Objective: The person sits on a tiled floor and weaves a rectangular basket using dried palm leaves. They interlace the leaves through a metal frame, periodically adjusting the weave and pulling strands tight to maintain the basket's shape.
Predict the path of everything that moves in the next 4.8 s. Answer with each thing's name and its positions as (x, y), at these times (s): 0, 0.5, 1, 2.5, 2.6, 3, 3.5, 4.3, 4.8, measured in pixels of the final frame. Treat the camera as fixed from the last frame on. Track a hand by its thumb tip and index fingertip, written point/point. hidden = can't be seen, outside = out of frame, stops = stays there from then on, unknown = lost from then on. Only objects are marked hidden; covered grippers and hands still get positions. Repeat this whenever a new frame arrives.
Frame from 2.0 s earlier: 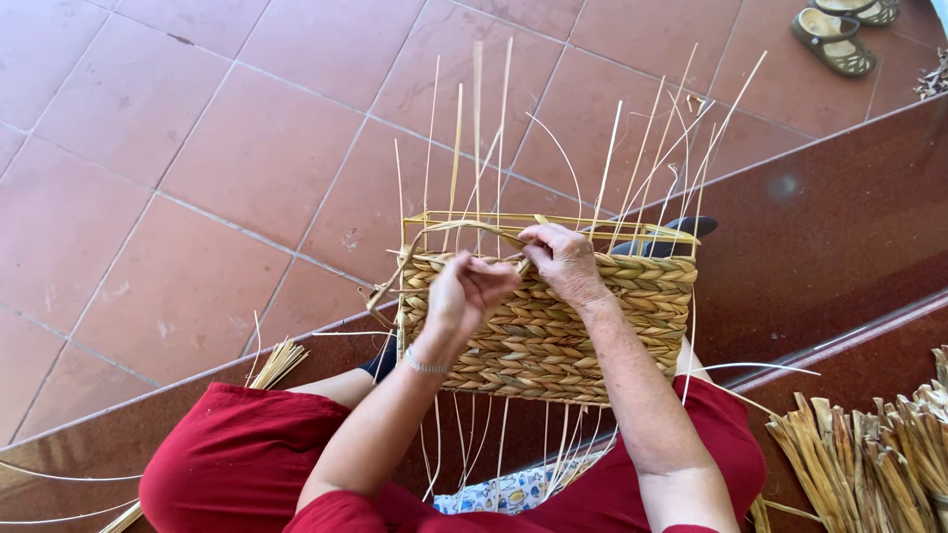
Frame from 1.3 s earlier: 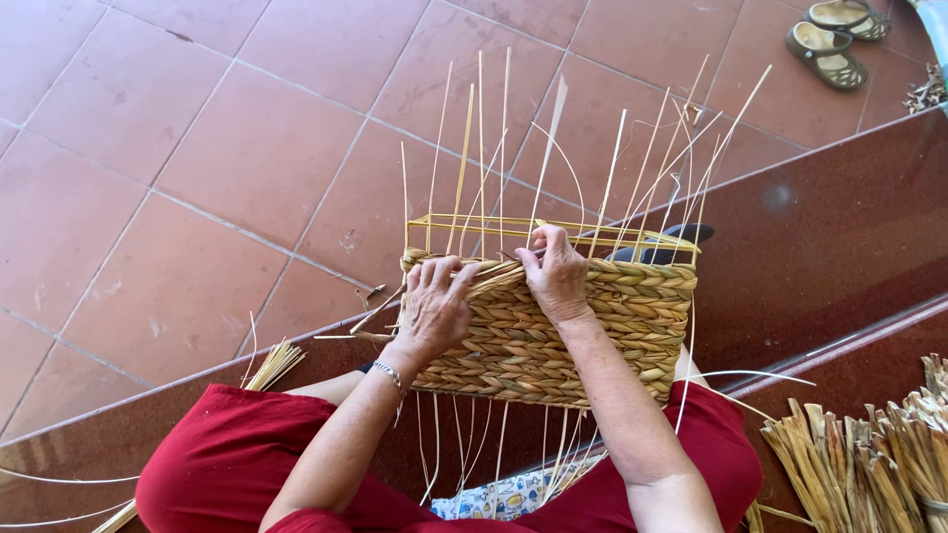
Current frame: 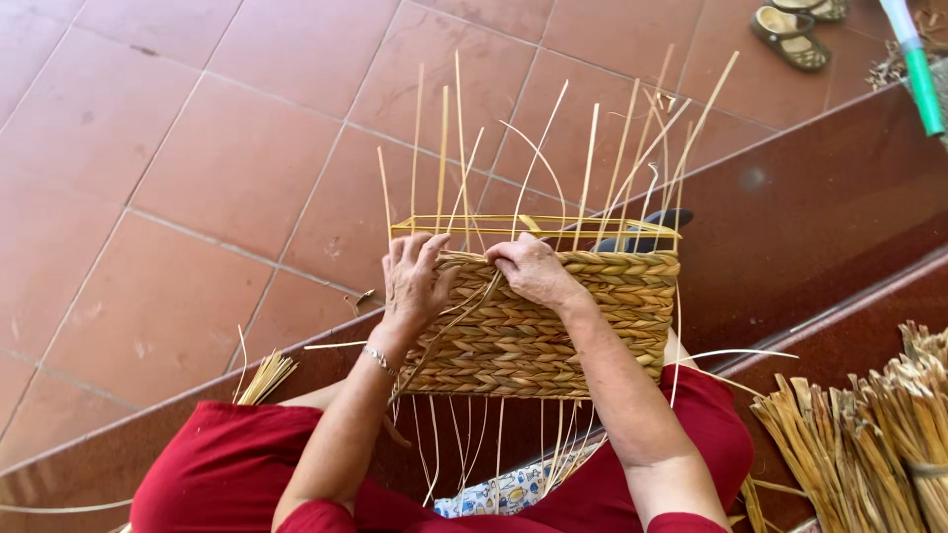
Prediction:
woven basket on metal frame: (533, 318) (541, 316) (515, 299) (548, 341) (548, 341) (532, 317) (545, 311) stops
dried palm leaf strand: hidden hidden hidden hidden hidden (313, 296) (374, 271) (364, 287) (364, 287)
dried palm leaf strand: (441, 326) (447, 322) (449, 322) (449, 322) (449, 322) (449, 322) (424, 293) (379, 240) (450, 134)
left hand: (456, 271)/(451, 250) (417, 250)/(413, 246) (402, 251)/(402, 254) unknown
right hand: (492, 263)/(488, 259) (509, 251)/(506, 241) (810, 412)/(816, 404) (538, 347)/(537, 337) (532, 309)/(532, 295) (498, 254)/(501, 247) (512, 254)/(517, 250) (498, 264)/(496, 253) (502, 252)/(496, 243)

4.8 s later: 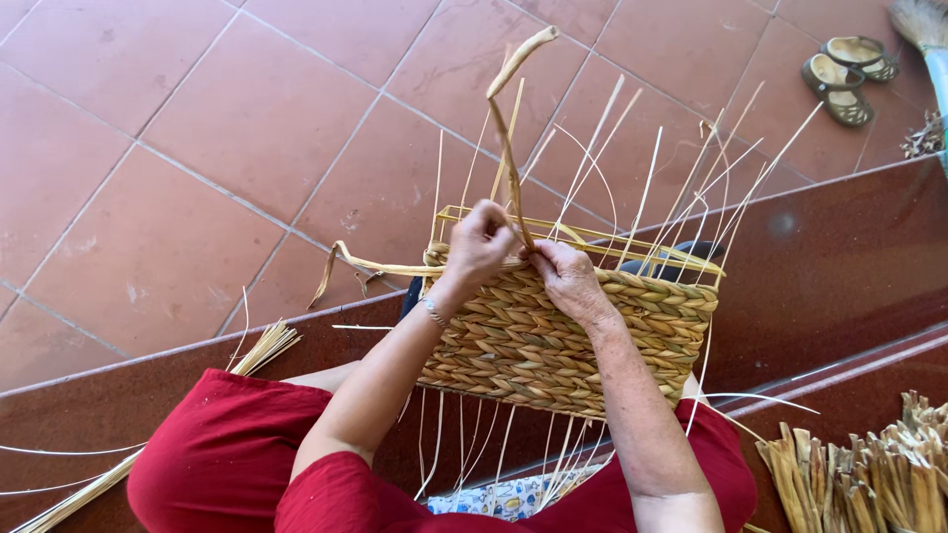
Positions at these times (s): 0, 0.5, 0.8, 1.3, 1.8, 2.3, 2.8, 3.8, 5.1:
dried palm leaf strand: (382, 268) (350, 282) (355, 282) (375, 241) (445, 180) (437, 204) (437, 209) (426, 265) (394, 277)
dried palm leaf strand: (501, 126) (396, 175) (405, 176) (405, 176) (430, 154) (406, 181) (417, 185) (451, 290) (474, 159)
left hand: (508, 228)/(503, 229) (468, 259)/(476, 222) (452, 266)/(460, 251) (463, 259)/(458, 247) (488, 237)/(495, 215) (474, 230)/(473, 234) (461, 212)/(476, 218) (418, 269)/(413, 247) (488, 229)/(481, 214)
right hand: (528, 255)/(524, 245) (509, 259)/(510, 255) (510, 245)/(521, 234) (510, 268)/(503, 257) (517, 258)/(510, 252) (515, 248)/(512, 242) (515, 245)/(511, 236) (488, 239)/(499, 236) (500, 251)/(499, 246)

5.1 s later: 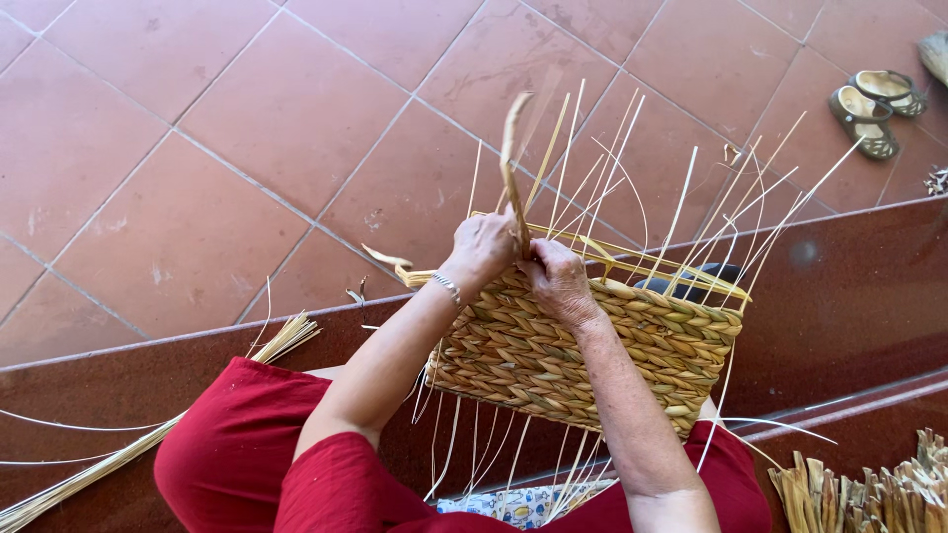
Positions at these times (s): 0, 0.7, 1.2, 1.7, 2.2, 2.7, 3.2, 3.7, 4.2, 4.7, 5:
woven basket on metal frame: (585, 341) (585, 350) (579, 343) (558, 339) (540, 316) (518, 299) (515, 303) (528, 296) (577, 333) stops
dried palm leaf strand: (418, 275) (468, 301) stops
dried palm leaf strand: hidden hidden hidden hidden hidden outside outside outside outside (315, 262) (337, 162)
dried palm leaf strand: (507, 166) (474, 258) hidden hidden hidden hidden hidden hidden hidden hidden hidden
left hand: (513, 235)/(507, 220) (490, 277)/(483, 232) (463, 255)/(446, 260) (452, 250)/(437, 254) (427, 265)/(416, 270) (429, 242)/(416, 247) (428, 238)/(421, 237) (437, 234)/(429, 229) (627, 440)/(648, 413) (138, 152)/(158, 143) (309, 182)/(312, 176)
right hand: (524, 258)/(524, 253) (507, 263)/(505, 263) (539, 255)/(537, 245) (702, 350)/(718, 339) (697, 323)/(716, 311) (761, 506)/(771, 507) (768, 527)/(776, 527) (722, 508)/(737, 507) (695, 492)/(710, 488) (570, 408)/(568, 396) (524, 271)/(526, 257)

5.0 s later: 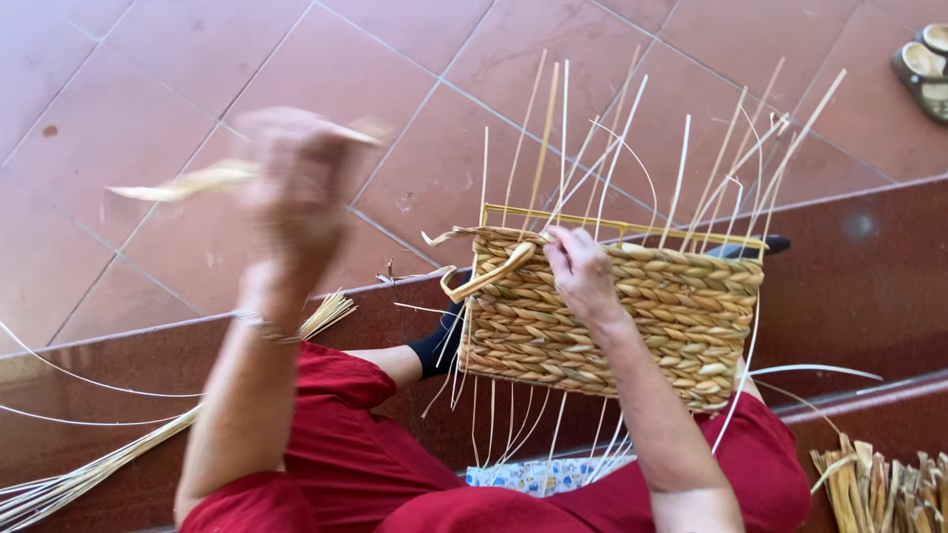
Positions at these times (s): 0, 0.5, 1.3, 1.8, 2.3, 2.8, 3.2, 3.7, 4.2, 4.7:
dried palm leaf strand: (486, 278) (486, 278) (501, 259) (404, 245) (405, 277) (460, 280) (461, 273) hidden hidden hidden
dried palm leaf strand: (363, 136) (377, 227) (421, 229) (419, 173) (454, 180) (478, 208) (463, 223) (391, 212) (418, 157) (424, 164)
left hand: (336, 159)/(338, 152) (512, 220)/(504, 215) (483, 277)/(477, 262) (498, 223)/(501, 210) (458, 196)/(484, 211) (483, 221)/(475, 193) (462, 222)/(455, 220) (476, 226)/(469, 216) (487, 219)/(478, 200) (489, 196)/(487, 196)
right hand: (547, 250)/(549, 236) (534, 235)/(536, 229) (523, 212)/(516, 206) (522, 230)/(519, 221) (529, 218)/(524, 210) (512, 224)/(517, 227) (512, 210)/(521, 209) (491, 235)/(488, 219) (504, 217)/(501, 218) (505, 218)/(503, 214)

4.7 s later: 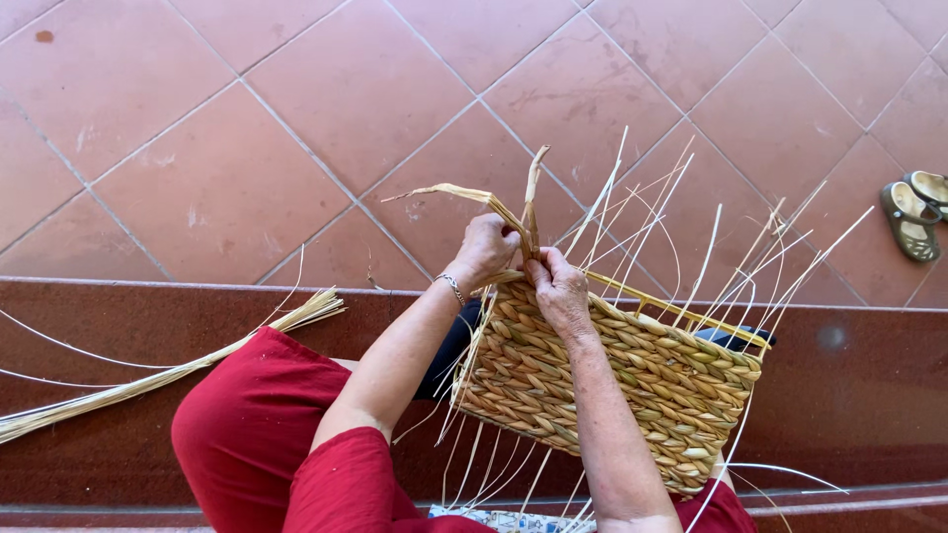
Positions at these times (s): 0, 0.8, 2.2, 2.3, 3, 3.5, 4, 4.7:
woven basket on metal frame: (607, 373) (588, 353) (596, 374) (596, 374) (594, 378) (593, 368) stops
dried palm leaf strand: (474, 194) (491, 196) (464, 219) (464, 220) (524, 189) (555, 223) (555, 196) (573, 265)
left hand: (517, 231)/(514, 229) (514, 220)/(514, 219) (506, 251)/(513, 249) (508, 250)/(514, 250) (511, 266)/(525, 255) (497, 257)/(506, 246) (501, 258)/(503, 261) (465, 240)/(474, 243)
right hand: (531, 260)/(529, 255) (526, 246)/(525, 246) (523, 256)/(527, 248) (519, 258)/(525, 248) (483, 263)/(516, 273) (542, 241)/(562, 233) (554, 223)/(574, 187) (654, 266)/(646, 265)

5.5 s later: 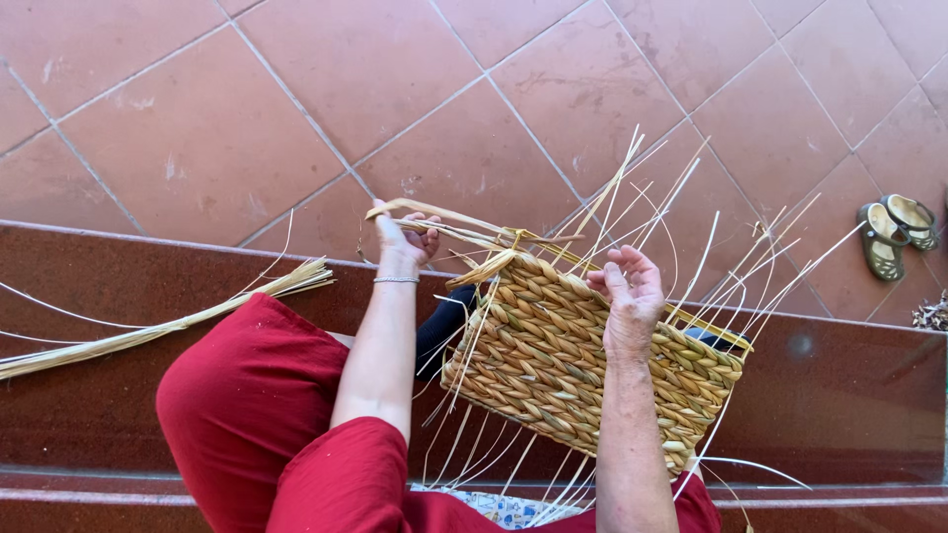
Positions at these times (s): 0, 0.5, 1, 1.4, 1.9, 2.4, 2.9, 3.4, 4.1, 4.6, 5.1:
dried palm leaf strand: (444, 215) (413, 211) (379, 236) (369, 189) (399, 131) (565, 171) (570, 183) (579, 199) (435, 244) (474, 198) (469, 198)
left hand: (374, 202)/(418, 215) (355, 194)/(375, 203) (342, 220)/(372, 224) (360, 179)/(365, 184) (379, 186)/(371, 185) (509, 274)/(503, 260) (521, 235)/(513, 224) (508, 241)/(501, 237) (527, 254)/(527, 252) (520, 245)/(513, 236) (513, 235)/(511, 236)
right hand: (611, 265)/(620, 253) (541, 266)/(537, 259) (529, 244)/(526, 236) (493, 250)/(492, 237) (506, 244)/(505, 234) (530, 242)/(536, 235) (540, 242)/(543, 236) (534, 268)/(540, 264) (553, 238)/(544, 231) (553, 259)/(551, 251) (547, 245)/(544, 240)

